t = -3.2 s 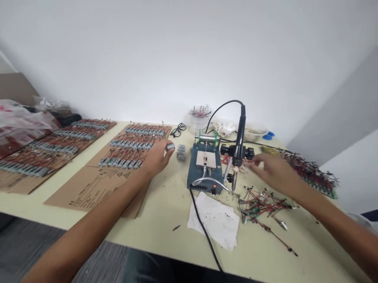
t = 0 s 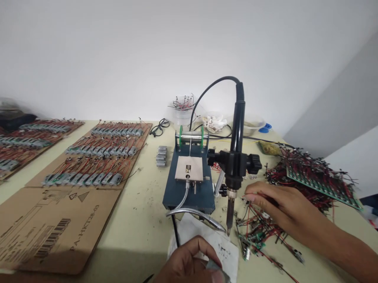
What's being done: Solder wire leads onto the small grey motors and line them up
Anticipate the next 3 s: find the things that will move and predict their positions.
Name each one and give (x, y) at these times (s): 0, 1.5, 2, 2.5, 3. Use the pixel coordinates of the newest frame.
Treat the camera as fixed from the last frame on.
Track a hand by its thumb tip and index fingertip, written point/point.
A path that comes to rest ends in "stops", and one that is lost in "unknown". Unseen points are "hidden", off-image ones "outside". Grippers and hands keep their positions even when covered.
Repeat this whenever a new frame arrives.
small grey motor: (216, 270) (215, 240) (215, 239) (214, 238) (212, 233)
red wire lead: (248, 204) (250, 235) (248, 235) (249, 235) (248, 229)
left hand: (223, 269)/(210, 267) (213, 234)/(209, 240) (215, 230)/(212, 241) (216, 231)/(209, 240) (213, 228)/(209, 238)
right hand: (249, 196)/(250, 203) (234, 231)/(238, 245) (233, 234)/(236, 242) (234, 232)/(236, 241) (233, 230)/(237, 236)

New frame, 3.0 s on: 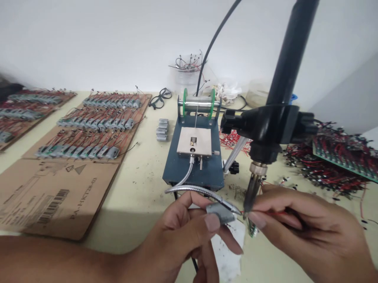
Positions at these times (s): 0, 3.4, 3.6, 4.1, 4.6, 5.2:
small grey motor: (220, 213) outside outside (221, 233) (221, 227) (221, 227)
red wire lead: (267, 212) hidden outside (256, 241) (245, 227) (243, 226)
black wire lead: hidden (346, 235) (316, 232) (262, 225) (269, 220) (270, 222)
left hand: (223, 210)/(216, 217) outside outside/(230, 270) (229, 232)/(214, 224) (225, 228)/(214, 219) (230, 230)/(211, 223)
right hand: (247, 212)/(251, 218) (365, 199)/(346, 208) (317, 213)/(314, 222) (266, 236)/(268, 238) (246, 229)/(247, 231) (247, 228)/(245, 231)

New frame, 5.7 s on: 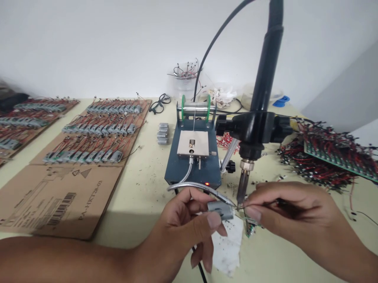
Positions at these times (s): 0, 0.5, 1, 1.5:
right hand: (240, 217)/(244, 214) (244, 209)/(248, 215) (244, 214)/(249, 218) (242, 215)/(249, 217)

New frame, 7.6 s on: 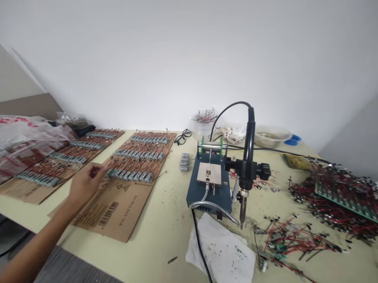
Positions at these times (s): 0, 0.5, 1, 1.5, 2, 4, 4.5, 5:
small grey motor: (184, 167) (182, 164) (173, 165) (171, 164) (171, 164) hidden (236, 277) (231, 248)
red wire lead: hidden hidden hidden (258, 183) (298, 162) (279, 177) (262, 202) (251, 230)
left hand: (111, 166)/(107, 170) (183, 173)/(184, 168) (178, 168)/(175, 164) (172, 166)/(175, 163) (172, 166)/(175, 163) unknown

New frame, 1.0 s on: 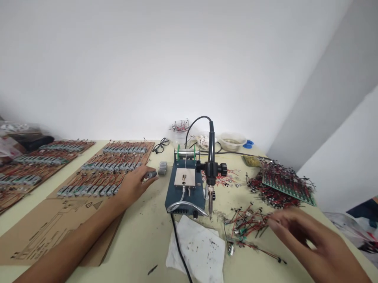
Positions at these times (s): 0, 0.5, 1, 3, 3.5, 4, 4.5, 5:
small grey motor: (151, 175) (149, 173) (149, 173) hidden (210, 265) (206, 241) (205, 234) (204, 235)
red wire lead: hidden (226, 182) (249, 160) (238, 174) (228, 196) (220, 221) (216, 230) (216, 230)

